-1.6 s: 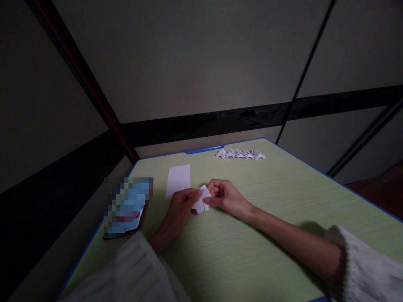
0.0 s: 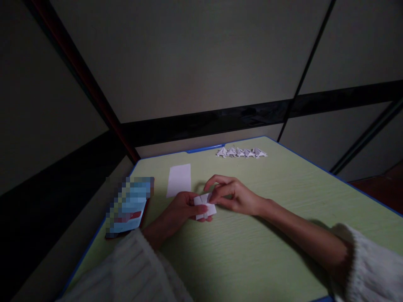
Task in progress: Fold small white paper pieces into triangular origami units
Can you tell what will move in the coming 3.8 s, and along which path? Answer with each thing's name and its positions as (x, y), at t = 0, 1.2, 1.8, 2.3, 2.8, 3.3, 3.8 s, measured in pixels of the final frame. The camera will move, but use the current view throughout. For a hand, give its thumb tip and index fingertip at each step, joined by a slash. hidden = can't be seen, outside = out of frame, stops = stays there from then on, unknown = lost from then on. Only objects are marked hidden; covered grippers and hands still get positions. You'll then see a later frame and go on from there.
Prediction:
small folded white origami paper: (205, 206) (205, 207) (200, 200) (199, 197) (202, 201) (203, 203) (208, 211)
left hand: (211, 209)/(210, 211) (209, 204)/(211, 211) (205, 198)/(206, 203) (204, 195)/(205, 201) (207, 198)/(207, 205) (209, 199)/(208, 206) (213, 208)/(212, 219)
right hand: (213, 203)/(210, 208) (218, 205)/(210, 212) (207, 197)/(211, 196) (209, 198)/(213, 199) (204, 197)/(214, 204) (209, 196)/(205, 193) (213, 202)/(210, 209)

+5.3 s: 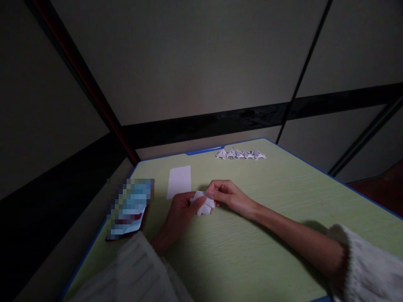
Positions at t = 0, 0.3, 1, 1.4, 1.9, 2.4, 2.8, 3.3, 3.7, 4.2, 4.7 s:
small folded white origami paper: (203, 203) (201, 198) (203, 195) (209, 199) (207, 196) (200, 188) (204, 196) (208, 203) stops
left hand: (208, 197)/(208, 209) (206, 194)/(205, 203) (207, 198)/(207, 201) (210, 203)/(208, 205) (209, 201)/(208, 200) (199, 193)/(199, 195) (196, 201)/(202, 201) (206, 215)/(214, 207) (199, 210)/(211, 209) (194, 209)/(210, 209) (194, 208)/(211, 202)
right hand: (205, 195)/(211, 200) (204, 200)/(212, 198) (205, 197)/(212, 195) (207, 193)/(214, 198) (209, 186)/(215, 196) (207, 195)/(209, 186) (211, 190)/(211, 183) (215, 210)/(211, 208) (212, 211)/(209, 211) (209, 199)/(211, 203) (207, 199)/(209, 200)

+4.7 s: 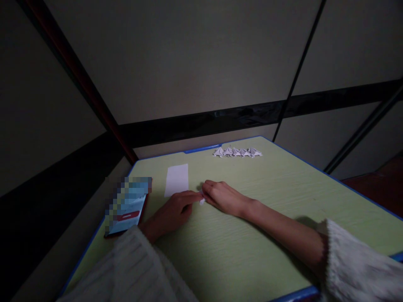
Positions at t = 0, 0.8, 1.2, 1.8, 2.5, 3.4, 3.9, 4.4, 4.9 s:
left hand: (190, 205)/(207, 199) (187, 209)/(207, 205) (192, 208)/(208, 204) (194, 207)/(208, 202) (192, 209)/(208, 203) (189, 206)/(207, 204) (190, 206)/(205, 205) (200, 199)/(197, 184) (199, 193)/(196, 191)
right hand: (203, 195)/(205, 197) (207, 195)/(211, 194) (206, 197)/(212, 194) (208, 197)/(211, 195) (208, 198)/(212, 196) (209, 200)/(211, 197) (205, 197)/(207, 188) (204, 195)/(210, 186) (198, 191)/(204, 188)

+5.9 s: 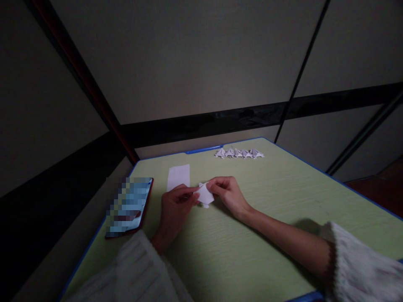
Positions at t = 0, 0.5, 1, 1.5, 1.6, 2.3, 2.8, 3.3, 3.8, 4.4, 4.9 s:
left hand: (200, 195)/(202, 191) (198, 195)/(202, 195) (198, 195)/(201, 199) (199, 196)/(204, 200) (200, 197)/(205, 199) (197, 197)/(203, 199) (198, 200)/(207, 199) (202, 198)/(207, 196) (207, 200)/(208, 205) (209, 200)/(209, 204) (206, 201)/(204, 203)
right hand: (207, 186)/(206, 192) (208, 187)/(202, 190) (204, 186)/(202, 189) (203, 187)/(204, 192) (204, 187)/(205, 191) (203, 190)/(201, 194) (204, 191)/(204, 193) (206, 186)/(205, 190) (204, 188)/(203, 196) (203, 188)/(203, 195) (199, 198)/(201, 195)

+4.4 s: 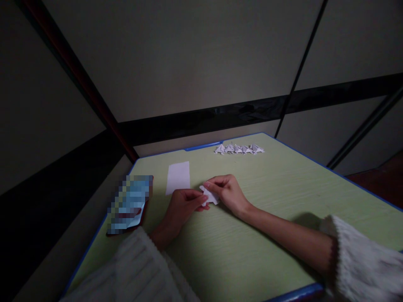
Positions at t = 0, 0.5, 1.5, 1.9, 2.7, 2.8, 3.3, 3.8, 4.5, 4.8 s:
small folded white origami paper: (209, 195) (206, 195) (204, 199) (206, 194) (200, 186) (199, 189) (199, 190) (199, 192) stops
left hand: (209, 196)/(209, 200) (206, 197)/(205, 199) (205, 192)/(204, 203) (206, 191)/(207, 197) (202, 190)/(199, 186) (202, 190)/(200, 187) (200, 187)/(198, 189) (196, 187)/(198, 190) stops
right hand: (203, 184)/(203, 191) (199, 194)/(201, 191) (201, 186)/(204, 196) (203, 182)/(206, 189) (200, 193)/(204, 184) (199, 196)/(202, 189) (198, 192)/(203, 188) (202, 188)/(199, 189) stops

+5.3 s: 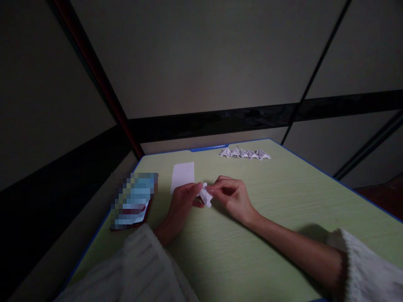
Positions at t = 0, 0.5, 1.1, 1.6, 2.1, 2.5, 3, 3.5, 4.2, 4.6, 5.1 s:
small folded white origami paper: (205, 195) (201, 194) (200, 195) (201, 197) (204, 203) (203, 200) (205, 182) (205, 183) (204, 195) (207, 195) (207, 194)
left hand: (204, 185)/(207, 192) (201, 186)/(202, 193) (203, 188)/(203, 200) (205, 190)/(202, 201) (208, 194)/(202, 207) (204, 188)/(204, 199) (205, 191)/(207, 200) (206, 190)/(209, 199) (204, 188)/(205, 195) (208, 191)/(208, 191) (207, 192)/(205, 193)
right hand: (209, 191)/(206, 194) (209, 192)/(207, 197) (209, 192)/(207, 192) (204, 196)/(209, 205) (207, 201)/(213, 209) (207, 198)/(214, 207) (208, 187)/(213, 198) (208, 186)/(215, 197) (206, 196)/(211, 184) (206, 192)/(211, 189) (207, 192)/(213, 190)

